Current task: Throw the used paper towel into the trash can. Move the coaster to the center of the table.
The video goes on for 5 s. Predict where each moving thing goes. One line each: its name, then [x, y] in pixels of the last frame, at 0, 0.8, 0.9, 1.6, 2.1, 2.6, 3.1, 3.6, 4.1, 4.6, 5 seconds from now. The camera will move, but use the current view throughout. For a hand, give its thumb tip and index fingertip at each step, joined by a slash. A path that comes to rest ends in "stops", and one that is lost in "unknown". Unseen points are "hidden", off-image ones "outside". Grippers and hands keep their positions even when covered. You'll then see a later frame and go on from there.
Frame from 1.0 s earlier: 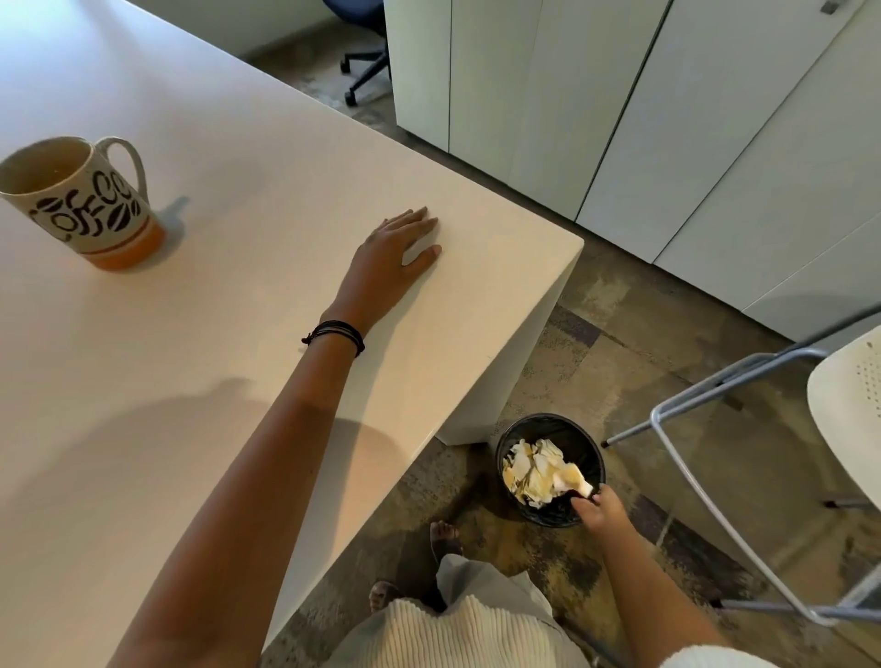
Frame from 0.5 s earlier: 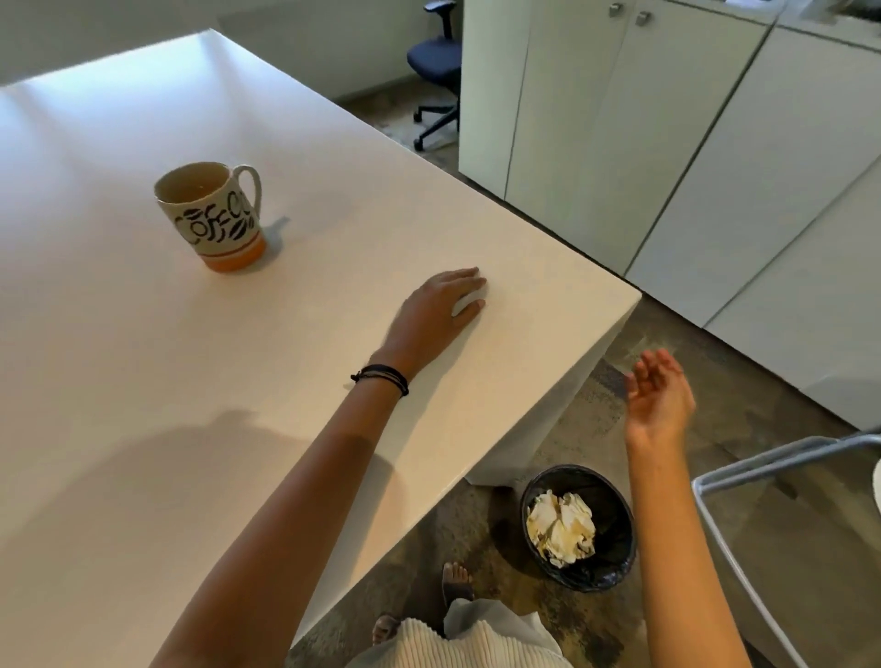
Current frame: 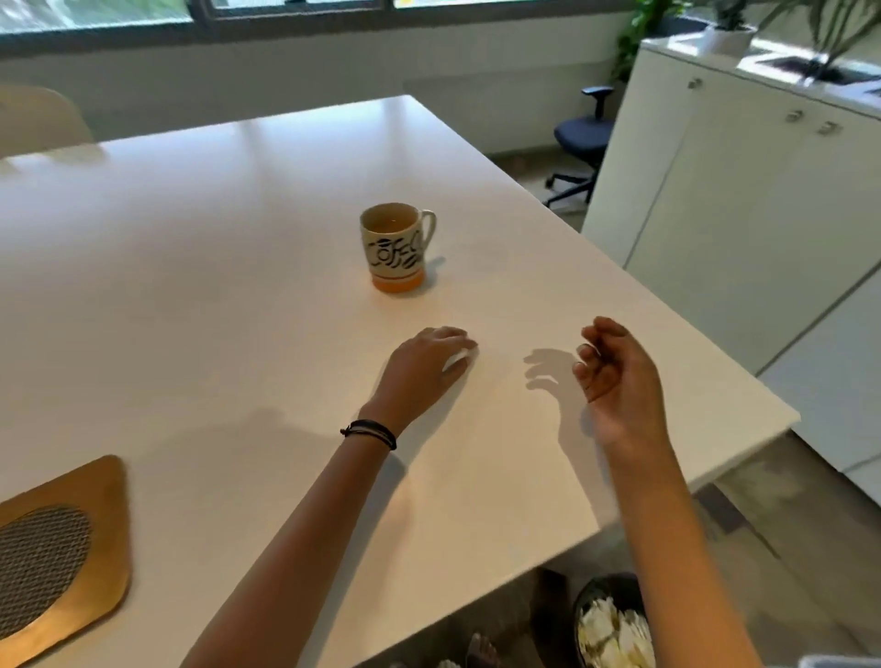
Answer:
square wooden coaster with woven center: [41, 565] [41, 565] [41, 565] [41, 569] [40, 564] [106, 523] [264, 434] [338, 423] [336, 433] stops
left hand: [469, 355]/[476, 345] [126, 413]/[133, 393] [77, 437]/[83, 417] outside outside [35, 509]/outside [191, 419]/[183, 391] [269, 390]/[266, 369] [267, 398]/[264, 380] [272, 383]/[268, 364] [373, 297]/[339, 254]
right hand: [596, 338]/[594, 322] [244, 418]/[209, 416] [210, 443]/[175, 442] [109, 516]/[100, 503] [104, 506]/[89, 481] [152, 446]/[141, 429] [300, 368]/[283, 340] [384, 363]/[368, 343] [370, 365]/[370, 345] [385, 335]/[379, 328] [450, 228]/[452, 219]

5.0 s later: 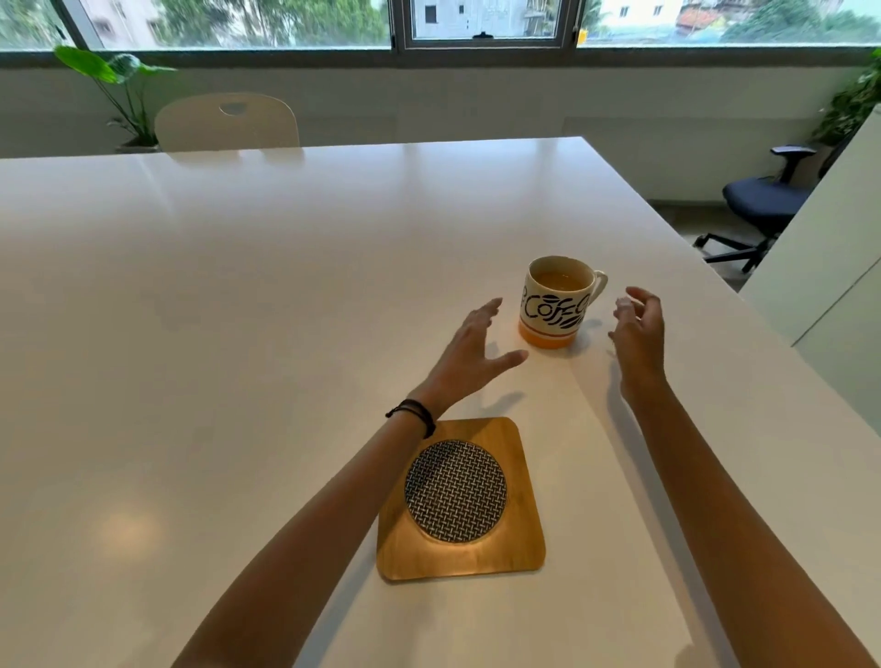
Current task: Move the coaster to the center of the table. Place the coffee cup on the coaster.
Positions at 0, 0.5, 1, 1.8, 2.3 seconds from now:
cream coffee mug with orange base: [556, 302] [558, 301] [556, 302] [491, 351] [455, 414]
left hand: [525, 354]/[499, 300] [568, 328]/[539, 271] [567, 324]/[541, 274] [499, 377]/[477, 310] [465, 449]/[442, 369]
right hand: [624, 299]/[626, 288] [608, 273]/[588, 280] [603, 273]/[585, 283] [548, 317]/[531, 326] [520, 378]/[502, 384]

